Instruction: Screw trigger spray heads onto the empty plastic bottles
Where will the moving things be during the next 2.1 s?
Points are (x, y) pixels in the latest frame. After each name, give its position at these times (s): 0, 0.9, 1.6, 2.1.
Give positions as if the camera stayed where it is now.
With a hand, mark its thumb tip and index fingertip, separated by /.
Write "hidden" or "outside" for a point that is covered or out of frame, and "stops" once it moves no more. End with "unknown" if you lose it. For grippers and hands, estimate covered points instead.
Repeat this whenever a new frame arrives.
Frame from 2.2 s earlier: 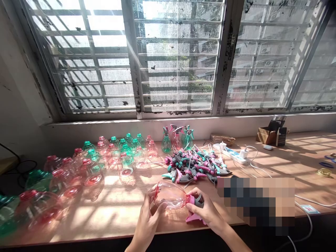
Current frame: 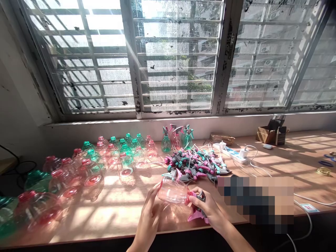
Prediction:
translucent pink plastic bottle: (174, 192) (171, 194) (165, 199) (166, 201)
pink and grey trigger spray head: (198, 202) (196, 206) (191, 210) (192, 211)
left hand: (163, 202)/(162, 187) (165, 203)/(160, 187) (156, 199)/(153, 186) (158, 198)/(156, 183)
right hand: (188, 197)/(191, 198) (184, 206)/(189, 203) (184, 210)/(181, 201) (182, 215)/(180, 206)

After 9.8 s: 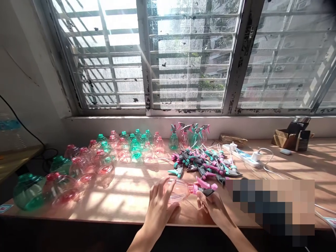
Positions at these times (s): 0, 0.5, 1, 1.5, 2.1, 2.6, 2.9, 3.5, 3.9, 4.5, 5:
left hand: (173, 200)/(176, 180) (168, 191)/(160, 172) (171, 191)/(170, 179) (174, 197)/(171, 189) (172, 194)/(168, 190) (170, 195)/(168, 189) (169, 192)/(167, 190) (169, 191)/(169, 193) (175, 200)/(172, 192) (174, 201)/(165, 180) (174, 203)/(166, 175)
right hand: (196, 191)/(198, 197) (197, 188)/(201, 201) (198, 188)/(197, 199) (196, 193)/(196, 192) (196, 193)/(200, 205) (196, 193)/(199, 201) (195, 194)/(195, 196) (196, 192)/(199, 198) stops

